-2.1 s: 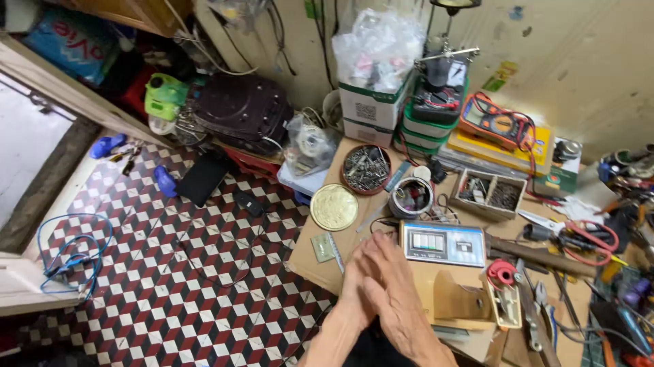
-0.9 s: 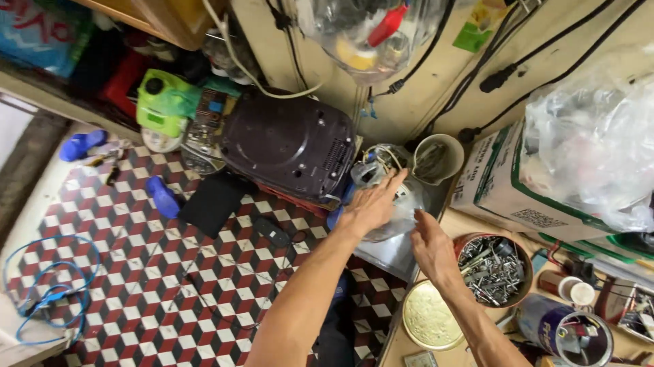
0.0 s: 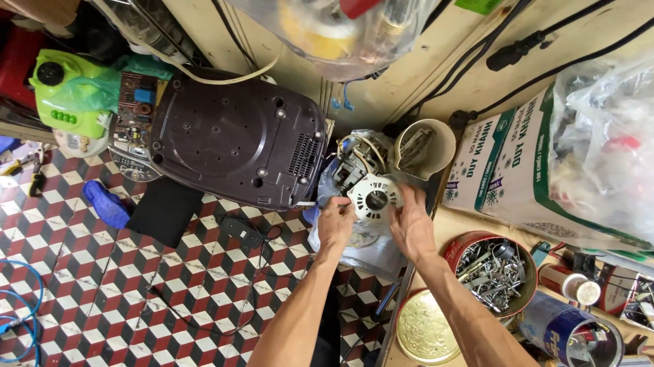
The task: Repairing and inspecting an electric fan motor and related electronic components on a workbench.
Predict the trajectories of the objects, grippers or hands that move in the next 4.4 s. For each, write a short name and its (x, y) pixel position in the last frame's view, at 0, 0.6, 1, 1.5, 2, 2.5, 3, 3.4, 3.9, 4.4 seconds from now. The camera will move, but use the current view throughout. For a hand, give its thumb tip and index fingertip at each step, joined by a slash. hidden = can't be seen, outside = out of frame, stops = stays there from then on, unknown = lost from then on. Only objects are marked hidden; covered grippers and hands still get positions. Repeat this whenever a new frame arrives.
grey metal fan motor with wire: (358, 164) (358, 164) (368, 165) (367, 168) (368, 178) (369, 191) (375, 198) (391, 202) (390, 201) (392, 251)
white round slotted motor cover: (375, 199) (379, 230) (381, 233) (383, 237) (376, 245) (372, 245) (377, 244) (382, 242) (387, 240) (387, 240)
clear plastic parts bag: (366, 226) (376, 222) (394, 216) (397, 215) (400, 215) (407, 215) (396, 226) (396, 226) (365, 232) (365, 209)
left hand: (354, 205)/(347, 202) (342, 220)/(334, 201) (380, 192)/(349, 160) (381, 187)/(347, 150) (375, 201)/(348, 161) (378, 207)/(351, 178) (385, 206)/(356, 191) (400, 219)/(361, 190) (354, 268)/(353, 267) (348, 202)/(350, 195)
right hand: (393, 208)/(397, 190) (416, 246)/(401, 232) (405, 253)/(399, 239) (414, 259)/(400, 238) (402, 270)/(391, 246) (409, 263)/(390, 235) (369, 238)/(404, 213) (390, 213)/(399, 202) (402, 200)/(397, 198) (431, 251)/(404, 246)

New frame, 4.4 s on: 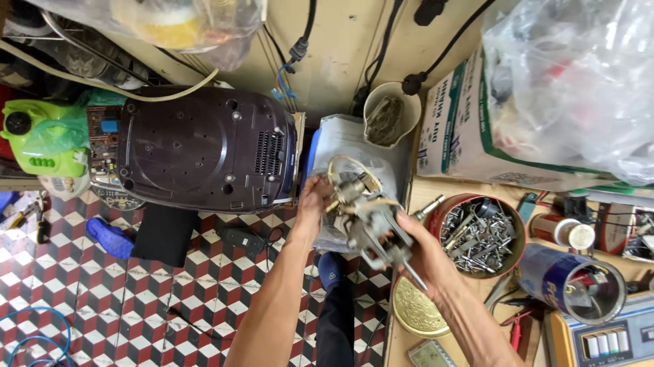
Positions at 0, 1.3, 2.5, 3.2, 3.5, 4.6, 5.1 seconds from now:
grey metal fan motor with wire: (370, 224) outside outside outside outside outside outside
clear plastic parts bag: (342, 189) (375, 208) stops
left hand: (328, 185)/(330, 177) outside outside unknown
right hand: (403, 217)/(384, 217) outside unknown

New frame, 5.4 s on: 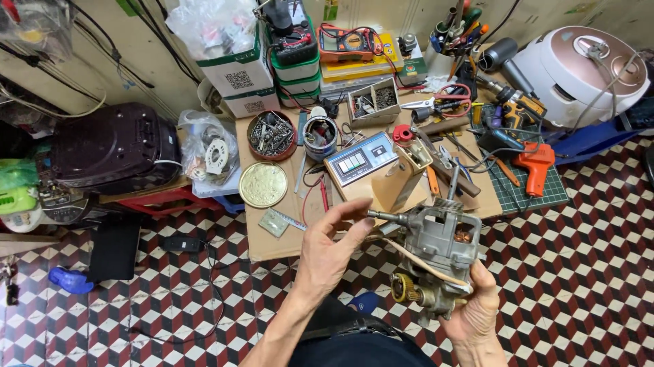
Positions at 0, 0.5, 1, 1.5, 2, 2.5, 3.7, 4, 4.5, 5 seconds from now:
grey metal fan motor with wire: (441, 255) (444, 258) (453, 270) (465, 272) (464, 286) (463, 279) (463, 291) (456, 294) (482, 278) (485, 277)
left hand: (365, 223)/(364, 201) (366, 219)/(372, 208) (366, 212)/(380, 216) (389, 221)/(400, 212) (404, 226)/(411, 218) (395, 227)/(400, 219) (392, 217)/(405, 221) (386, 214)/(408, 219) (406, 222)/(413, 213) (415, 217)/(418, 219)
right hand: (475, 261)/(449, 244) (470, 282)/(450, 265) (455, 303)/(477, 242) (482, 298)/(475, 265) (507, 285)/(450, 263) (495, 303)/(474, 289) (453, 329)/(504, 272) (439, 330)/(501, 275) (492, 304)/(503, 262) (498, 297)/(501, 255)

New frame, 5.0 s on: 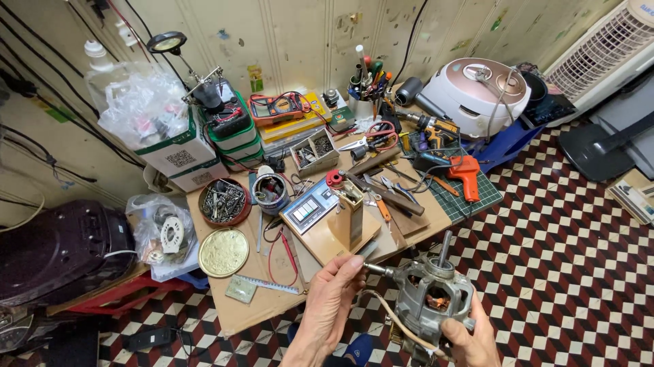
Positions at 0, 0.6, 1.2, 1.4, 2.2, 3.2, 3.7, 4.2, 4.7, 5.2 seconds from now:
grey metal fan motor with wire: (432, 301) (432, 224) (385, 184) (383, 188) (356, 180) (353, 184) (385, 183) (429, 192) (431, 203) (416, 208)
tan fan base with blue button panel: (329, 222) (329, 222) (313, 218) (313, 217) (313, 215) (312, 220) (309, 228) (321, 226) (327, 225) (323, 220)
red plastic collar with metal link arm: (334, 178) (334, 178) (340, 188) (342, 191) (347, 197) (346, 201) (352, 197) (374, 200) (388, 206) (376, 209)
left hand: (355, 261)/(360, 262) (311, 211)/(322, 221) (344, 206)/(346, 177) (344, 206)/(350, 183) (346, 209)/(354, 186) (347, 215)/(355, 190) (354, 210)/(356, 189) (375, 214)/(376, 193) (391, 220)/(390, 198) (375, 223)/(381, 200)
right hand: (448, 317)/(447, 274) (431, 232)/(456, 194) (367, 186)/(412, 164) (366, 190)/(412, 169) (331, 198)/(370, 157) (335, 204)/(370, 161) (371, 199)/(400, 155) (421, 207)/(442, 165) (415, 208)/(454, 184) (405, 227)/(434, 177)

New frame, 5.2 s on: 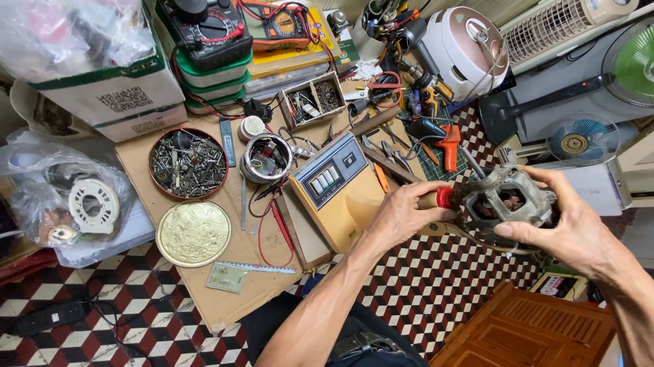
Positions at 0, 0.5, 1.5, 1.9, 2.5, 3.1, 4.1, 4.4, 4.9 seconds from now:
grey metal fan motor with wire: (506, 206) (473, 184) (448, 180) (455, 176) (456, 174) (458, 178) (448, 183) (446, 177) (540, 132)
tan fan base with blue button panel: (345, 194) (352, 194) (347, 208) (348, 209) (342, 201) (340, 200) (333, 196) stops
red plastic collar with metal link arm: (446, 198) (422, 186) (400, 193) (403, 185) stops
left hand: (450, 218)/(448, 186) (430, 204)/(426, 176) (413, 202)/(396, 182) (410, 203)/(405, 171) (411, 203)/(409, 170) (411, 204)/(407, 174) (419, 205)/(412, 178) (416, 204)/(414, 176) (423, 197)/(416, 175)
right hand: (500, 231)/(525, 171) (456, 205)/(492, 150) (437, 211)/(458, 144) (444, 207)/(467, 140) (442, 201)/(466, 141) (445, 204)/(471, 141) (426, 223)/(459, 157) (437, 208)/(445, 148) (509, 155)/(548, 82)

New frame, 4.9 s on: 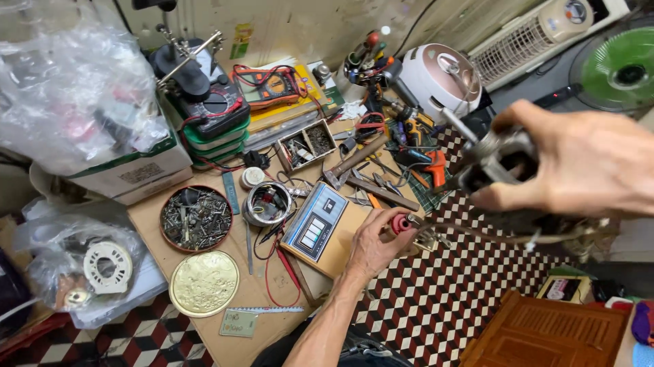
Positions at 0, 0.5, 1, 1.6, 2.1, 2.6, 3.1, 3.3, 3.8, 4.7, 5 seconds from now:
grey metal fan motor with wire: (511, 178) (580, 290) (462, 179) (401, 162) (438, 166) stops
tan fan base with blue button panel: (332, 234) (350, 234) (396, 218) (416, 224) (411, 235) (405, 243) (405, 245) (409, 245) (427, 251) (396, 241) (397, 239)
red plastic collar with metal link arm: (402, 224) (408, 227) (403, 226) (419, 225) (420, 225) (416, 231) (421, 232) (424, 227) (419, 205) (416, 210) (419, 212)
left hand: (416, 236)/(409, 214) (422, 235)/(410, 214) (416, 235)/(391, 219) (437, 227)/(405, 215) (436, 231)/(402, 213) (427, 242)/(403, 219) (433, 243)/(410, 221) (436, 237)/(412, 217) (434, 223)/(417, 201) (401, 233)/(399, 224) (400, 230)/(398, 225)
right hand: (485, 204)/(513, 135) (563, 286)/(570, 240) (462, 179)/(458, 160) (396, 157)/(390, 145) (439, 210)/(422, 203) (431, 227)/(415, 219) (435, 226)/(419, 218) (437, 222)/(419, 216) (438, 198)/(421, 201) (434, 214)/(414, 217) (436, 216)/(416, 220)

